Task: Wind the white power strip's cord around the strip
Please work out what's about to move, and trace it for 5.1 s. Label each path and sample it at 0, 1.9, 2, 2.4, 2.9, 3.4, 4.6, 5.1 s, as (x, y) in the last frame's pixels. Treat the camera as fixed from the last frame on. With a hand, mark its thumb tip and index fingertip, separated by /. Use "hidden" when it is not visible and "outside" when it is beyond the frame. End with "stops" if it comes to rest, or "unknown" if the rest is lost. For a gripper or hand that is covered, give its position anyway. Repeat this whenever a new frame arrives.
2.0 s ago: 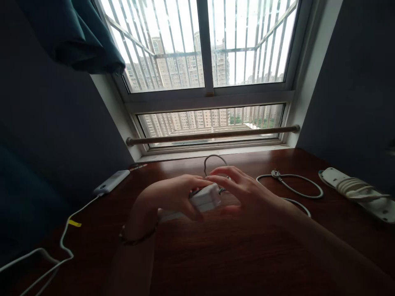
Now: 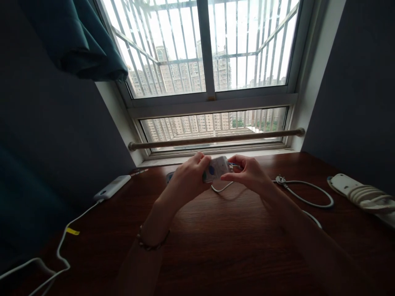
white power strip with blue sockets and cord: (204, 171) (188, 189) (188, 189) (186, 191) (183, 188) (187, 183) (200, 164) (212, 175)
left hand: (212, 180)/(212, 165) (195, 205)/(203, 184) (194, 205)/(203, 185) (190, 205)/(203, 186) (189, 203)/(200, 182) (194, 200)/(201, 176) (203, 174)/(205, 150) (206, 180)/(217, 166)
right hand: (220, 178)/(225, 168) (228, 186)/(230, 187) (227, 186)/(229, 186) (227, 187)/(229, 189) (229, 191)/(229, 193) (239, 162)/(236, 164) (205, 208)/(209, 207) (229, 168)/(230, 167)

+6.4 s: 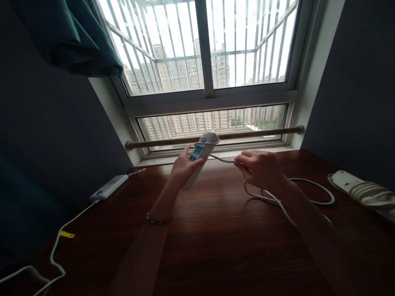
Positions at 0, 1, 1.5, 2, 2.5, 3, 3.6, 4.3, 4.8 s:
white power strip with blue sockets and cord: (199, 156) (230, 188) (213, 155) (191, 154) (209, 159) (235, 185) (248, 187) (197, 153) (224, 174)
left hand: (205, 158)/(195, 149) (222, 187)/(238, 177) (219, 168)/(214, 159) (201, 161)/(190, 149) (207, 173)/(203, 151) (227, 178)/(237, 173) (243, 196)/(244, 165) (204, 162)/(191, 152) (216, 184)/(221, 166)
right hand: (236, 164)/(238, 165) (239, 183)/(242, 174) (224, 171)/(226, 168) (226, 172)/(231, 177) (230, 172)/(237, 176) (237, 176)/(246, 172) (239, 155)/(237, 165) (240, 183)/(242, 187) (244, 167)/(248, 168)

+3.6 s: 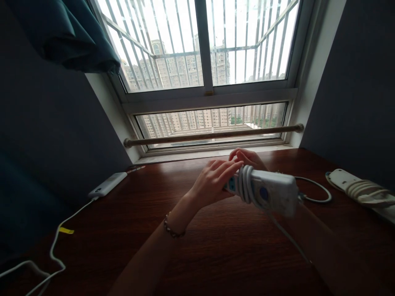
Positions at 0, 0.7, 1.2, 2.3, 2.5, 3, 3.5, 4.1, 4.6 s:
white power strip with blue sockets and cord: (246, 184) (196, 151) (222, 171) (225, 157) (203, 148) (213, 163) (235, 184) (247, 188) (203, 146)
left hand: (241, 193)/(242, 163) (203, 160)/(190, 149) (214, 182)/(219, 164) (230, 172)/(218, 158) (210, 159)/(194, 151) (213, 176)/(207, 163) (227, 178)/(236, 174) (234, 185)/(245, 168) (211, 153)/(203, 149)
right hand: (236, 152)/(235, 163) (238, 181)/(240, 185) (242, 165)/(246, 166) unknown

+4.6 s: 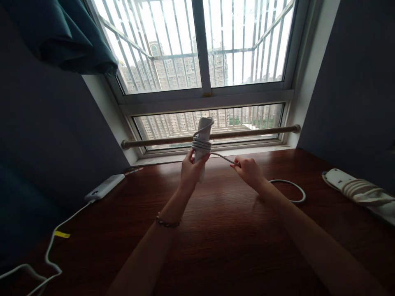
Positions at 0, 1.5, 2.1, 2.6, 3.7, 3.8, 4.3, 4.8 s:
white power strip with blue sockets and cord: (201, 147) (230, 179) (247, 199) (227, 159) (234, 177) (235, 177) (251, 201) (227, 156)
left hand: (209, 154)/(201, 151) (223, 187)/(228, 169) (232, 187)/(239, 180) (231, 174)/(220, 153) (219, 185)/(228, 171) (219, 182)/(229, 169) (232, 194)/(246, 188) (222, 176)/(219, 158)
right hand: (232, 165)/(235, 166) (234, 189)/(240, 171) (237, 182)/(242, 174) (235, 156)/(241, 157) (235, 167)/(239, 168) (235, 169)/(238, 168) (241, 188)/(240, 179) (240, 159)/(240, 162)

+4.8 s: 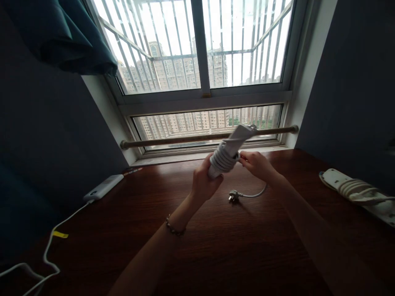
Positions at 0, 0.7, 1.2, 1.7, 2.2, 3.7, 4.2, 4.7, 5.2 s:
white power strip with blue sockets and cord: (225, 156) (221, 162) (233, 184) (255, 210) (229, 158) (219, 153) (222, 149) (218, 147) (224, 151)
left hand: (221, 176)/(217, 158) (218, 178)/(217, 170) (216, 192)/(231, 173) (231, 208)/(241, 193) (223, 179)/(220, 162) (218, 172)/(215, 163) (218, 172)/(211, 150) (216, 171)/(206, 151) (223, 174)/(207, 153)
right hand: (238, 159)/(239, 162) (236, 170)/(238, 176) (233, 188)/(246, 175) (242, 205)/(249, 182) (228, 163)/(233, 168) (218, 180)/(226, 183) (216, 174)/(226, 176) (224, 162)/(242, 168) (218, 167)/(231, 174)

